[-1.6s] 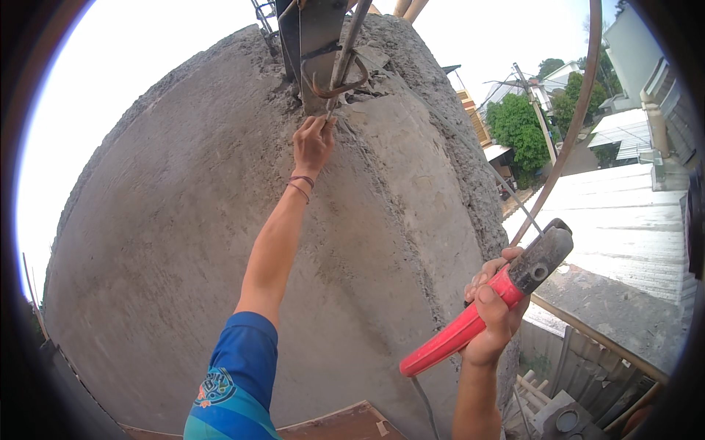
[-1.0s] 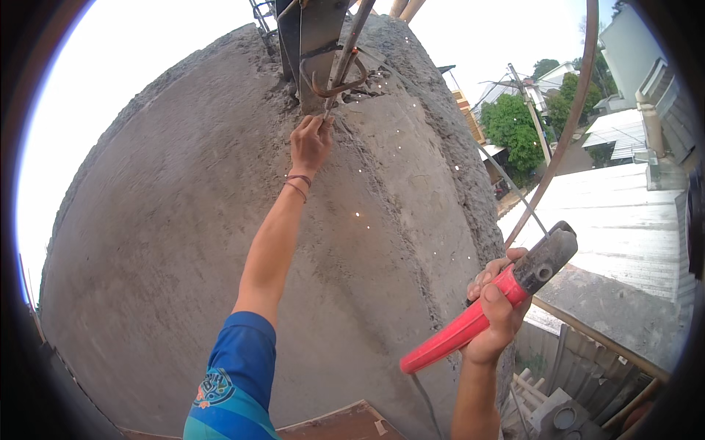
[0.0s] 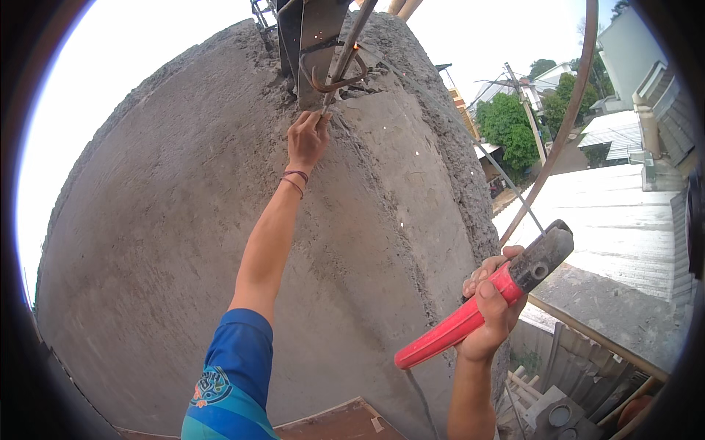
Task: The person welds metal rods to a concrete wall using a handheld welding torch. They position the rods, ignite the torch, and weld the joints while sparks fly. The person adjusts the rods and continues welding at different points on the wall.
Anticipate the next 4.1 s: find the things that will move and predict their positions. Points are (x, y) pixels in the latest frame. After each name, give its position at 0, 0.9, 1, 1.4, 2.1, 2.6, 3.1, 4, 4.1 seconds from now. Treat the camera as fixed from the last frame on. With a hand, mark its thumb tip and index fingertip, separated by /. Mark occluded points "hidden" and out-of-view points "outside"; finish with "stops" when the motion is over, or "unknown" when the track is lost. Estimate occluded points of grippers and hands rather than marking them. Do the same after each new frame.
long steel rod: (354, 36) (354, 38) (354, 38) (354, 39) (360, 32) (368, 18) (371, 14) (378, 15) (379, 16)
right hand: (483, 288)/(502, 247) (480, 286)/(499, 246) (480, 286)/(499, 246) (496, 269)/(494, 240) (474, 291)/(506, 251) (467, 292)/(500, 249) (468, 289)/(503, 246) (474, 290)/(507, 249) (475, 290)/(507, 249)

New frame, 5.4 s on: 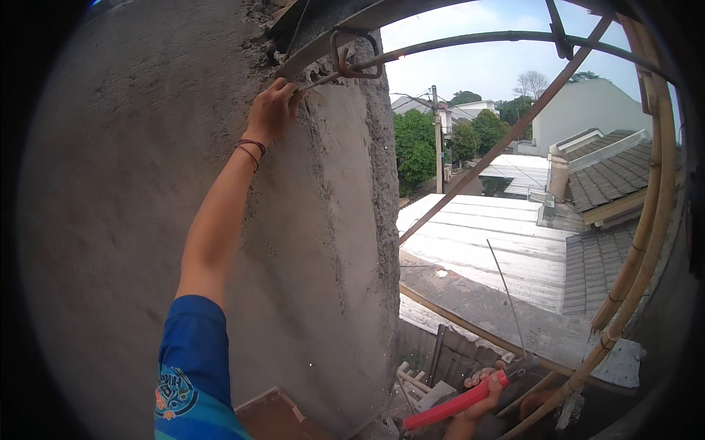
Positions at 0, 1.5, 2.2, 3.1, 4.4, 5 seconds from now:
red-handled welding electrode holder: (468, 398) (462, 368) (386, 277) (387, 265) hidden hidden
grey welding cable: hidden (340, 421) (353, 343) (365, 332) hidden hidden
long steel rod: (490, 36) (411, 51) (362, 100) (404, 91) hidden hidden
left hand: (300, 94)/(295, 90) (301, 92)/(303, 89) (293, 93)/(288, 81) (284, 93)/(285, 84) unknown
right hand: (495, 377)/(502, 360) (468, 353)/(505, 323) (366, 269)/(393, 256) (374, 255)/(389, 245) unknown

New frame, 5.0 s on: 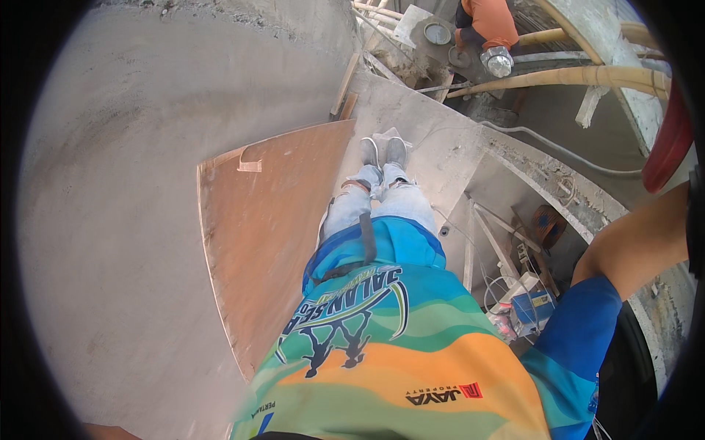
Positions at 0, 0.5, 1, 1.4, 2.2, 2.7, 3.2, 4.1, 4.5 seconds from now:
red-handled welding electrode holder: hidden (634, 405) hidden (618, 160) hidden hidden hidden hidden hidden
grey welding cable: hidden (502, 332) (505, 241) (293, 227) (151, 433) (135, 415) (134, 413) outside outside

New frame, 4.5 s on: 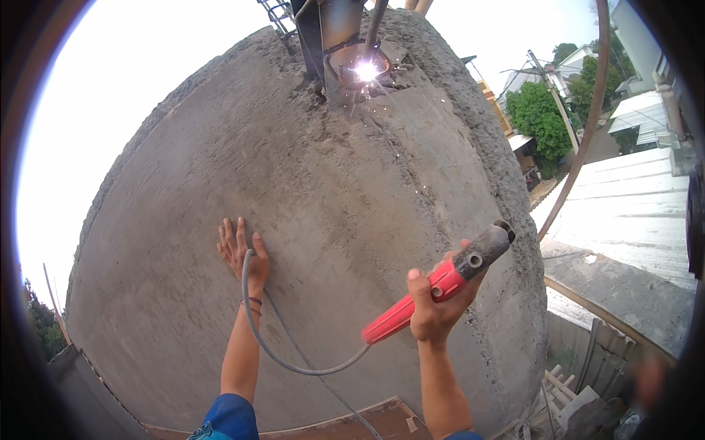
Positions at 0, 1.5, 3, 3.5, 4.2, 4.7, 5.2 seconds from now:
red-handled welding electrode holder: (442, 283) (443, 278) (477, 305) (560, 347) (523, 272) (523, 251) (532, 240)
grey welding cable: (282, 363) (283, 362) (291, 360) (324, 364) (339, 364) (341, 361) (344, 355)
right hand: (415, 275)/(464, 243) (416, 268)/(466, 238) (463, 287)/(514, 264) (527, 329)/(615, 261) (484, 265)/(545, 183) (484, 247)/(539, 169) (489, 225)/(539, 161)

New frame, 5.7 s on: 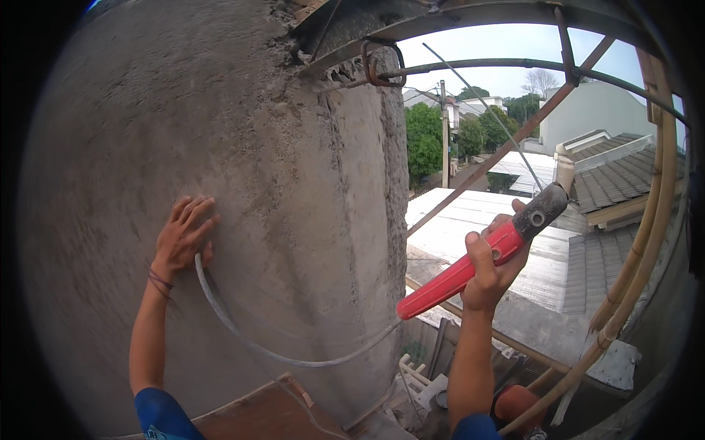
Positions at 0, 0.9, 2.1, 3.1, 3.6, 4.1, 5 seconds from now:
red-handled welding electrode holder: (490, 251) (478, 246) (468, 242) (494, 222) (488, 216) stops
grey welding cable: (281, 357) (299, 344) (270, 376) (305, 333) (306, 331) (308, 328) (309, 325)
right hand: (467, 236)/(508, 201) (456, 239)/(492, 203) (443, 225)/(478, 192) (469, 214)/(505, 180) (463, 209)/(501, 169) (465, 205)/(503, 168) (467, 210)/(508, 167)

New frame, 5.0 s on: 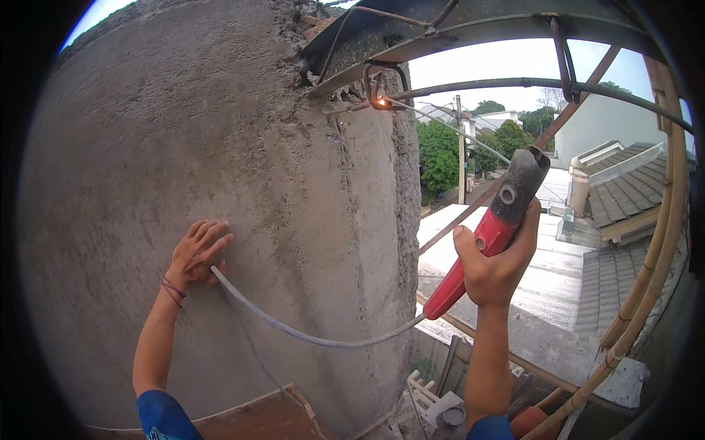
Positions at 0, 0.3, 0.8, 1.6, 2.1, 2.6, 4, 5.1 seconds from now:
red-handled welding electrode holder: (489, 236) (499, 237) (487, 233) (486, 229) (486, 228) (487, 224) (484, 217) (481, 216)
right hand: (463, 232)/(506, 189) (468, 230)/(514, 190) (460, 229)/(500, 184) (462, 225)/(497, 179) (462, 223)/(498, 177) (463, 221)/(499, 174) (461, 214)/(496, 168) (459, 211)/(494, 170)

